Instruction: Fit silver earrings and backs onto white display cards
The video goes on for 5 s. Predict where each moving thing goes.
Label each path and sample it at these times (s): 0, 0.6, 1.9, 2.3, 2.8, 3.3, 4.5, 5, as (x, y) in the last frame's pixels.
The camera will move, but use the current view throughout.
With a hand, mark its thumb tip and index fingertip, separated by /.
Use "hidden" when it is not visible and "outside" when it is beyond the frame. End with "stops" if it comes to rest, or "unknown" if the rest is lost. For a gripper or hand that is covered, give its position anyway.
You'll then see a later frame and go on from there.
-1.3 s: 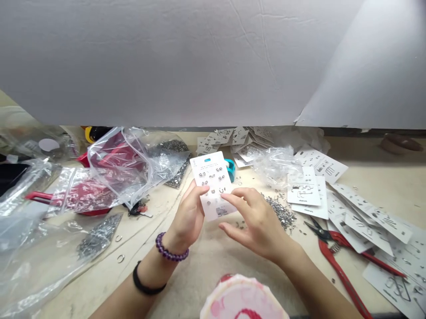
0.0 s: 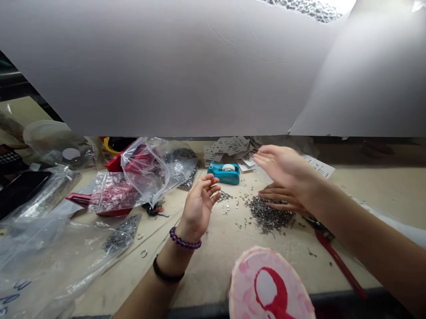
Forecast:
white earring display card: (299, 182) (299, 182) (299, 163) (224, 165) (230, 176) (208, 181) (195, 174) (196, 174)
left hand: (211, 180)/(210, 177) (221, 185)/(220, 182) (240, 189)/(250, 190) (229, 178)/(226, 171) (225, 186)/(227, 175) (213, 182)/(224, 180) (180, 167)/(206, 161) (181, 166)/(210, 162)

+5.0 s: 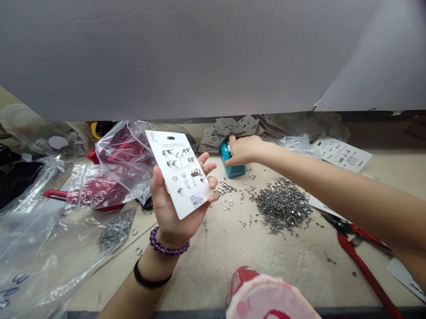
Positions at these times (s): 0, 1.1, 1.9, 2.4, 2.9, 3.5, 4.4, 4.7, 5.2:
white earring display card: (180, 172) (176, 173) (177, 173) (181, 175) (185, 175) (211, 175) (239, 183) stops
teal tape dispenser: (232, 160) (228, 164) (220, 164) stops
strip of clear tape: hidden hidden (237, 149) (246, 154) (248, 157) (251, 157) (261, 180) (249, 189) hidden
left hand: (158, 162)/(202, 153) (153, 163)/(202, 155) (153, 164)/(203, 157) (160, 168)/(208, 157) (164, 166)/(211, 156) (191, 167)/(228, 161) (242, 199)/(242, 180) (246, 204)/(241, 181) (249, 203)/(243, 183)
right hand: (225, 165)/(229, 139) (234, 154)/(240, 160) (241, 144)/(239, 151) (247, 153)/(246, 157) (249, 157)/(249, 161) (259, 151)/(259, 151) (268, 185)/(266, 183) (252, 196)/(251, 195) (246, 196)/(247, 200)

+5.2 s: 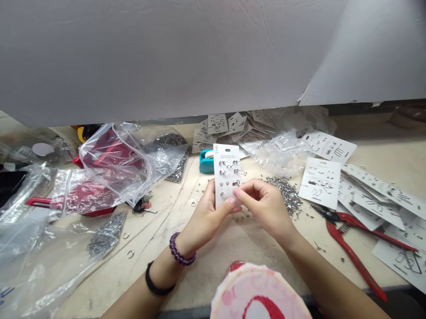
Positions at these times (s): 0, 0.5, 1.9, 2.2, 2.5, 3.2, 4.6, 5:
white earring display card: (227, 176) (229, 176) (213, 175) (194, 164) (198, 168) (205, 171) stops
left hand: (237, 199)/(232, 180) (233, 194)/(232, 182) (224, 187)/(215, 177) (211, 179)/(200, 164) (209, 177)/(205, 168) (214, 179)/(210, 168) (216, 182)/(211, 171) (215, 184)/(212, 173)
right hand: (234, 192)/(235, 196) (234, 193)/(233, 198) (232, 195)/(225, 196) (246, 174)/(239, 173) (234, 153)/(229, 150) (230, 149)/(231, 157) (241, 147)/(234, 146) (238, 144)/(236, 142)

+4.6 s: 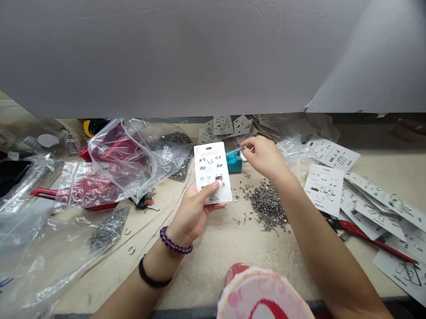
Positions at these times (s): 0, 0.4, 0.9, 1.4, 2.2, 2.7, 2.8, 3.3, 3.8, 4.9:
white earring display card: (213, 173) (213, 173) (213, 174) (213, 174) (212, 173) (207, 170) (206, 169) (207, 170) (228, 178) (233, 195)
strip of clear tape: (238, 150) (240, 152) (242, 155) hidden hidden hidden hidden hidden (255, 139) (250, 152)
left hand: (221, 183)/(217, 172) (221, 185)/(218, 173) (220, 184)/(217, 173) (220, 185)/(218, 174) (220, 184)/(217, 172) (217, 181)/(212, 169) (215, 180)/(210, 168) (215, 180)/(211, 169) (236, 195)/(230, 179) (225, 192)/(227, 189)
right hand: (247, 150)/(240, 148) (244, 146)/(242, 144) (243, 148)/(242, 152) (248, 149)/(242, 155) (251, 156)/(250, 155) (255, 157)/(252, 157) (261, 153)/(258, 155) (310, 158)/(300, 163) (251, 171)/(260, 145) (244, 183)/(255, 158)

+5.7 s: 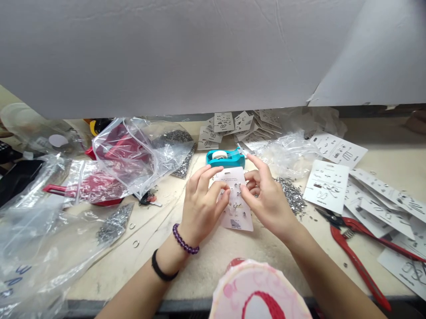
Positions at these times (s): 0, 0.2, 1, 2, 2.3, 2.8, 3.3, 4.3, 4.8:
white earring display card: (234, 198) (234, 199) (227, 192) (229, 192) (229, 192) (232, 181) stops
left hand: (225, 190)/(227, 188) (224, 188)/(226, 183) (222, 187)/(209, 183) (229, 189)/(225, 184) (230, 189)/(226, 185) (221, 179)/(220, 169) stops
right hand: (244, 188)/(246, 155) (242, 189)/(245, 154) (233, 194)/(250, 150) (232, 193)/(242, 154) (233, 192)/(240, 155) (239, 187)/(235, 185) (239, 182)/(235, 182) stops

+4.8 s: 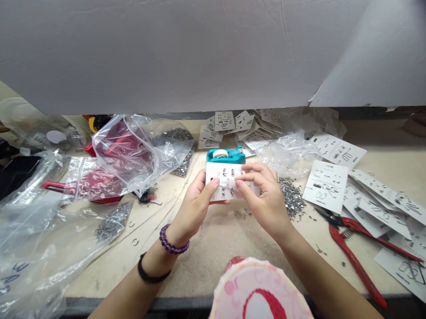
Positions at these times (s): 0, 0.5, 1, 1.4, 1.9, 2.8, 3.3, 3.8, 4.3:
white earring display card: (232, 181) (229, 181) (230, 182) (231, 186) (232, 184) (230, 185) (229, 184) (204, 163) (193, 157)
left hand: (221, 179)/(223, 169) (222, 180)/(219, 172) (222, 180)/(218, 175) (224, 184)/(220, 180) (229, 185)/(224, 179) (226, 185)/(222, 181) (226, 184)/(222, 178) (196, 168)/(189, 157) (183, 162)/(173, 147)
right hand: (239, 182)/(235, 183) (237, 186)/(233, 186) (238, 184)/(235, 190) (237, 185)/(238, 193) (235, 186)/(242, 173) (235, 186)/(237, 178) (235, 185)/(236, 175) (261, 160)/(255, 152) (237, 156)/(232, 152)

